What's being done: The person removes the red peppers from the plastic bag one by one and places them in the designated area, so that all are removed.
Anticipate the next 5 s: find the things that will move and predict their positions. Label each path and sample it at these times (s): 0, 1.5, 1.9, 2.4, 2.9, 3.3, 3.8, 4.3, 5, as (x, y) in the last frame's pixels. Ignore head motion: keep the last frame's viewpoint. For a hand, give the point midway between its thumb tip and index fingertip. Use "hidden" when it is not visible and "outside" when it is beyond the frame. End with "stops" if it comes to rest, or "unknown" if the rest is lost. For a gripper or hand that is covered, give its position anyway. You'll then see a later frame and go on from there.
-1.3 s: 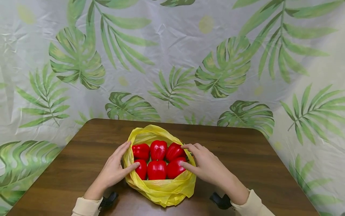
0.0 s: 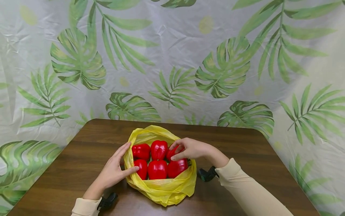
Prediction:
red bell pepper: (177, 168) (177, 169) (177, 169) (178, 166) (178, 163) (179, 161) (178, 156) (179, 153) (185, 147)
right hand: (174, 155) (179, 162) (178, 162) (180, 159) (181, 157) (181, 154) (181, 150) (183, 147) (190, 140)

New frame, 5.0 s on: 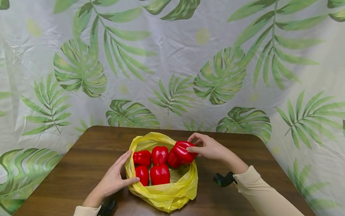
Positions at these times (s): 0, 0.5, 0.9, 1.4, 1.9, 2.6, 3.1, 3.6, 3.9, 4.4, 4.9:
red bell pepper: (185, 152) (192, 148) (199, 146) (204, 146) (208, 147) (210, 151) (213, 153) stops
right hand: (189, 146) (197, 142) (203, 140) (209, 141) (213, 143) (215, 146) (218, 148) stops

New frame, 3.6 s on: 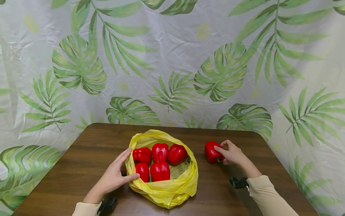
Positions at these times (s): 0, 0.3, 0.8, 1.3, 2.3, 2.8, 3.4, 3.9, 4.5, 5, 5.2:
right hand: (219, 146) (219, 147) (218, 146) (220, 146) (214, 141) (216, 144) (217, 145) (203, 142) (178, 151) (166, 158) (164, 160)

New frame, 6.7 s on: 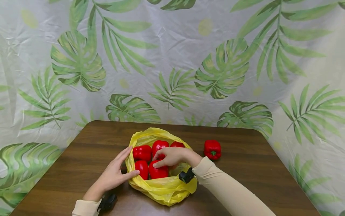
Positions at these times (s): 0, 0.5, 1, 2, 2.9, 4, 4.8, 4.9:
red bell pepper: (158, 170) (159, 170) (160, 169) (170, 154) (191, 142) (216, 139) (230, 142) (230, 143)
right hand: (157, 164) (158, 165) (159, 163) (169, 146) (191, 134) (217, 130) (228, 133) (230, 134)

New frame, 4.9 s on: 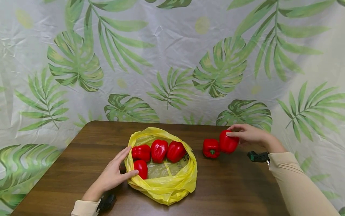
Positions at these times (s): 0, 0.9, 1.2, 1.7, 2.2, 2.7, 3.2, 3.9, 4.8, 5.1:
red bell pepper: (229, 142) (231, 148) (229, 150) (227, 148) stops
right hand: (228, 132) (229, 140) (226, 142) (225, 140) (227, 139) (228, 139) (228, 139) (230, 136) (208, 125) (193, 129)

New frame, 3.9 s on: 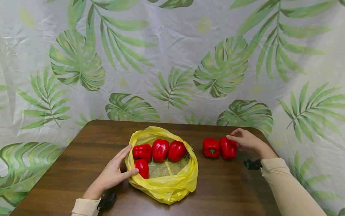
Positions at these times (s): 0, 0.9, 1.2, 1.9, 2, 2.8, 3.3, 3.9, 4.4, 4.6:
right hand: (231, 136) (209, 125) (194, 129) (161, 147) (159, 148) (149, 161) (146, 163) (145, 167) stops

